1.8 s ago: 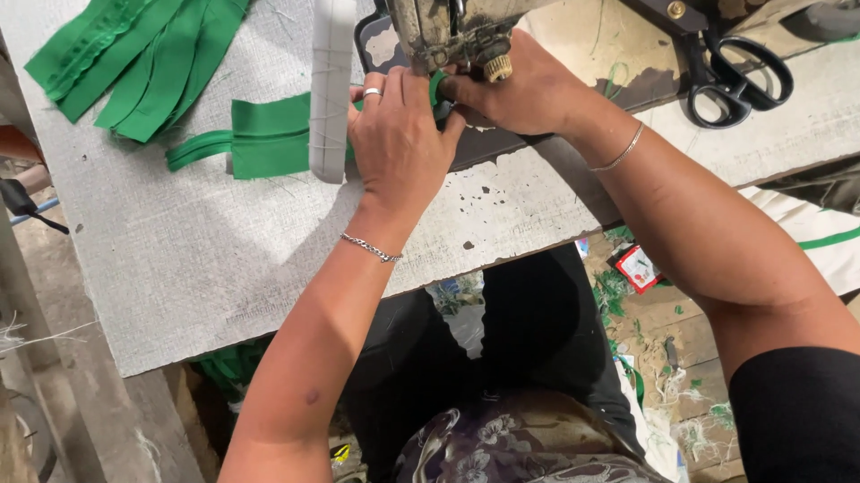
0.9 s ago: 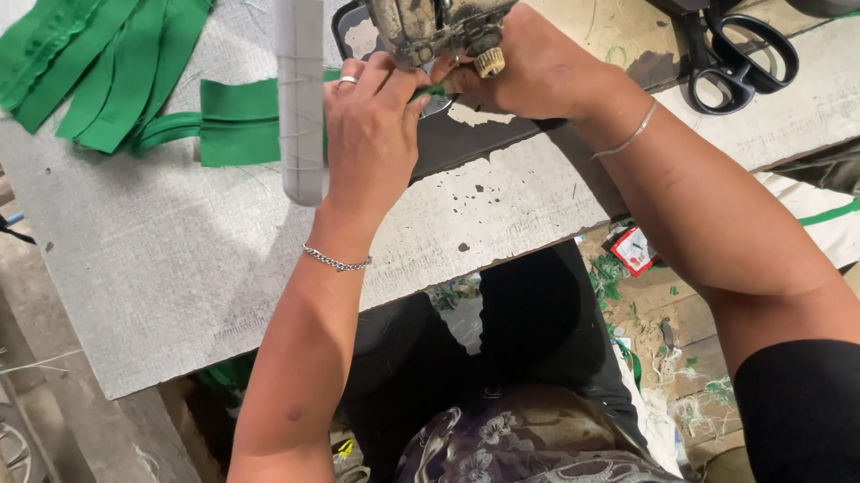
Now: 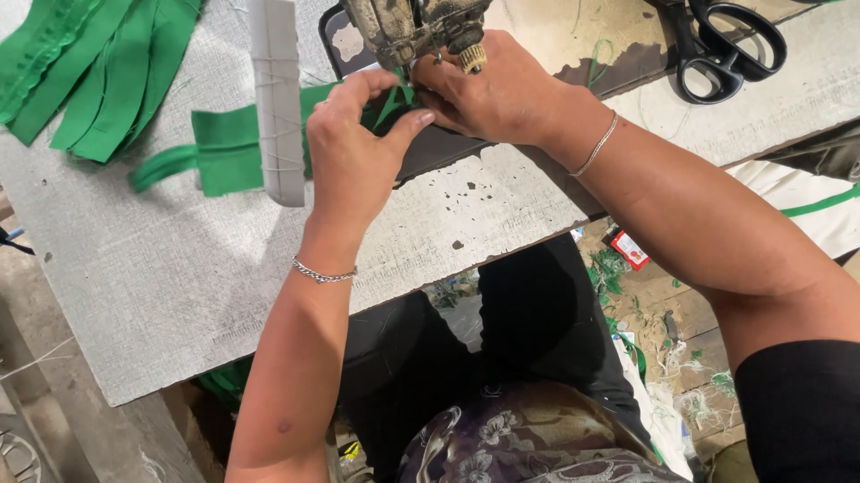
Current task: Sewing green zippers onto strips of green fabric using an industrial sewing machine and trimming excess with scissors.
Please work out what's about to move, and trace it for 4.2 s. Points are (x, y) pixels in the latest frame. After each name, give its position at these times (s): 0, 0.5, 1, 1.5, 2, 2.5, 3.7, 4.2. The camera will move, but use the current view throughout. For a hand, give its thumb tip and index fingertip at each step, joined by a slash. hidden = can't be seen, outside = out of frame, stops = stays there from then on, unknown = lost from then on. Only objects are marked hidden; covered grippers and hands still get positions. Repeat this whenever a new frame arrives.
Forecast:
green fabric strip with zipper: (255, 146) (292, 136) (306, 144) (301, 137) (301, 130) (284, 155) (286, 151) (285, 127)
left hand: (432, 116)/(396, 89) (407, 107)/(412, 115) (409, 96)/(411, 111) (410, 118)/(405, 106) (403, 97)/(405, 112) (428, 144)/(404, 111) (422, 166)/(410, 113) (419, 158)/(413, 102)
right hand: (418, 94)/(428, 78) (435, 100)/(436, 83) (435, 110)/(422, 99) (422, 101)/(439, 101) (421, 113)/(432, 108) (424, 134)/(426, 115) (426, 144)/(423, 116) (431, 135)/(429, 104)

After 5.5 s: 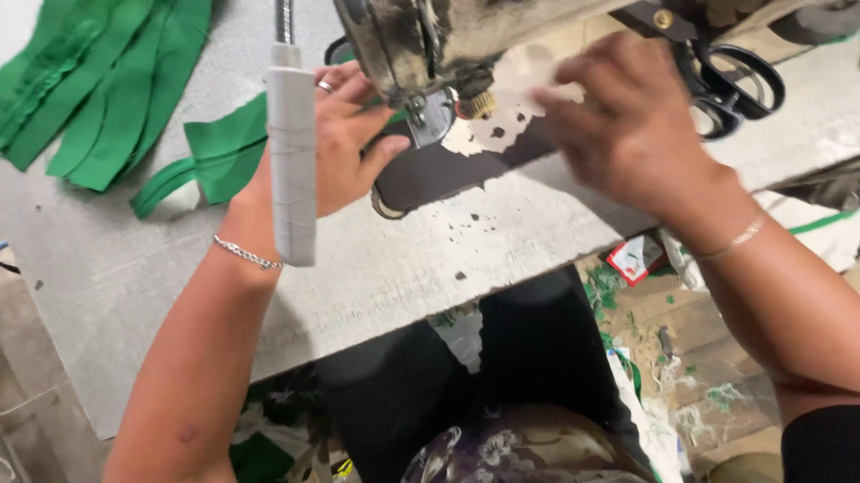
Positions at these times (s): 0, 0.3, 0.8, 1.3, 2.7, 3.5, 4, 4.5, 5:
green fabric strip with zipper: (255, 140) (253, 143) (192, 424) (194, 421) (222, 341) (250, 321) (275, 306) (377, 351) (360, 293)
black tailor's scissors: (688, 51) (680, 39) (621, 242) (408, 358) (647, 171) (675, 113) stops
left hand: (405, 139)/(396, 114) (400, 130)/(363, 67) (313, 382)/(260, 344) (319, 376)/(263, 337) (361, 379)/(357, 342) (388, 404)/(379, 346) (233, 322)/(175, 258) (361, 358)/(335, 305) (276, 218)/(263, 233)
right hand: (563, 99)/(549, 93) (715, 109)/(708, 57) (648, 326)/(638, 255) (432, 408)/(426, 348) (668, 235)/(664, 165) (446, 372)/(436, 277) (420, 400)/(380, 337) (342, 264)/(324, 231) unknown

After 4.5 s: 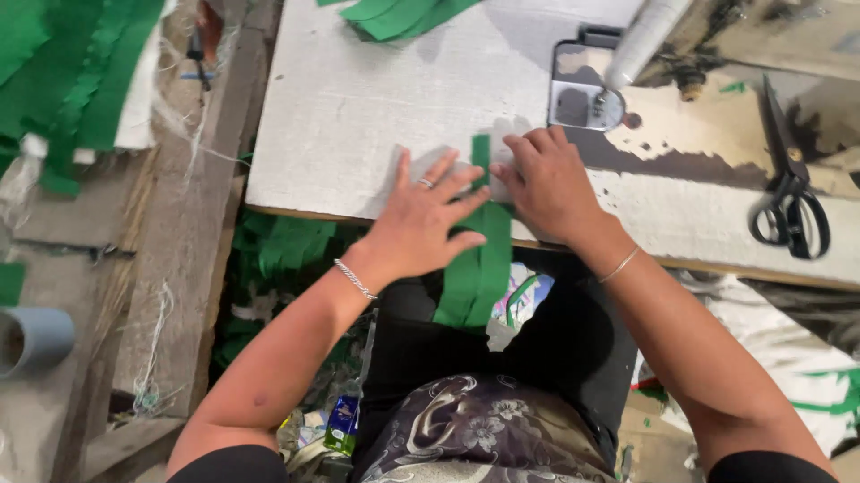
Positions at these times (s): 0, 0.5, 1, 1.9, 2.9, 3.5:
green fabric strip with zipper: (486, 248) (476, 215) (466, 227) (469, 220) (482, 157) (485, 189)
left hand: (483, 239)/(488, 191) (467, 123)/(451, 127) (453, 132)/(446, 139) (463, 107)/(460, 116) (499, 80)/(486, 88) (490, 95)/(486, 102)

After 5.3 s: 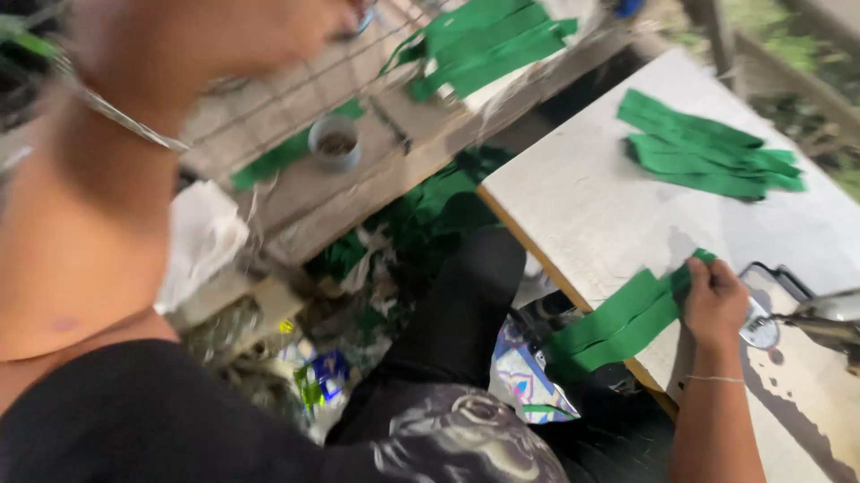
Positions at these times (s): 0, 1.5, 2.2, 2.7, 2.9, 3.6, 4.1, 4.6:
green fabric strip with zipper: (621, 325) (621, 323) (662, 302) (672, 307) (678, 305) stops
left hand: (341, 60)/(349, 74) (522, 158)/(517, 167) (746, 229)/(748, 225) (745, 222)/(743, 221) (746, 228)/(746, 226) (750, 233)/(751, 230) stops
right hand: (692, 261)/(706, 294) (681, 261)/(686, 275) (739, 236)/(740, 248) (741, 248)/(736, 252) (742, 247)/(736, 254) (740, 250)/(732, 252) (742, 247)/(733, 250) (754, 244)/(746, 245)

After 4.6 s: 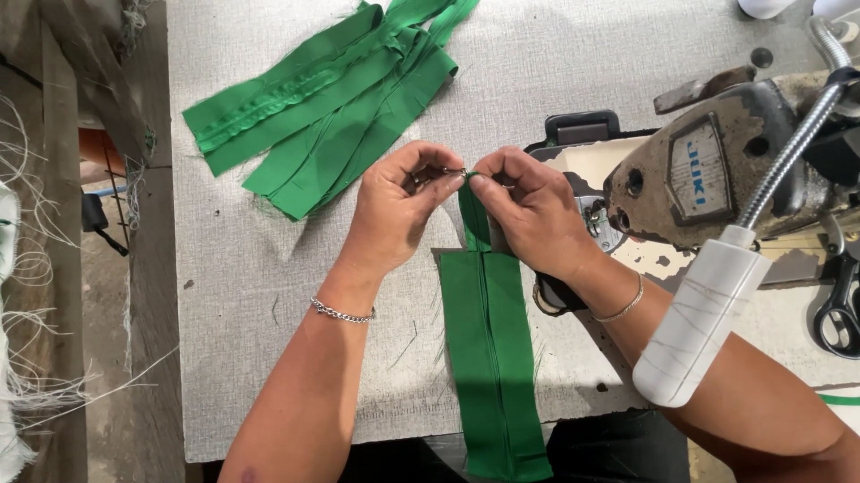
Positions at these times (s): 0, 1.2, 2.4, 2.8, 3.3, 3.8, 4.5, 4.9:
green fabric strip with zipper: (489, 343) (489, 346) (495, 347) (493, 345) (481, 315) (426, 253) (446, 140) (438, 99)
left hand: (464, 180)/(460, 163) (464, 181)/(468, 172) (463, 180)/(468, 175) (473, 194)/(468, 172) (435, 152)/(428, 131) (289, 213)/(297, 183) (424, 272)/(412, 286) (463, 148)/(450, 152)
right hand: (479, 176)/(476, 183) (480, 177)/(477, 188) (477, 173)/(480, 185) (475, 174)/(476, 183) (456, 239)/(488, 191) (466, 266)/(442, 257) (487, 188)/(464, 155) (470, 190)/(498, 150)

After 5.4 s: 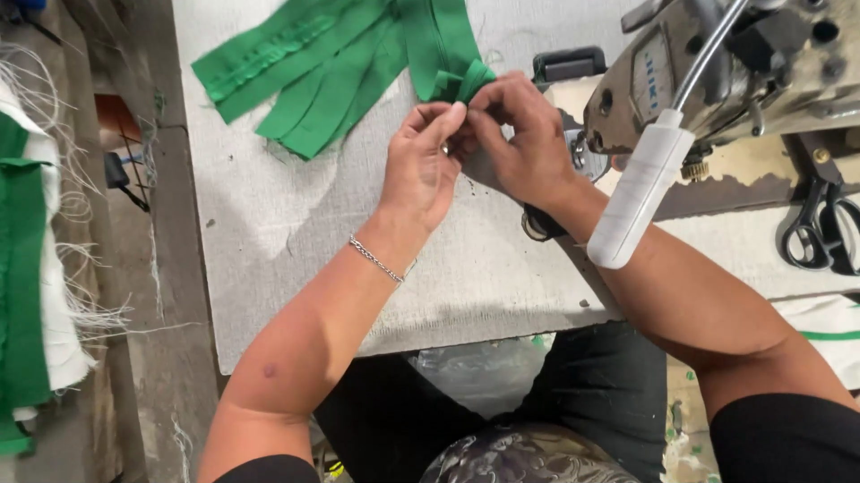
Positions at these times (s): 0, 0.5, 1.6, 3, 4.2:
left hand: (458, 109)/(448, 109) (455, 135)/(450, 129) (442, 123)/(438, 110) (445, 127)/(450, 120) (451, 127)/(447, 122)
right hand: (475, 109)/(479, 113) (469, 124)/(473, 135) (477, 136)/(464, 111) (460, 142)/(459, 145) (467, 132)/(470, 146)

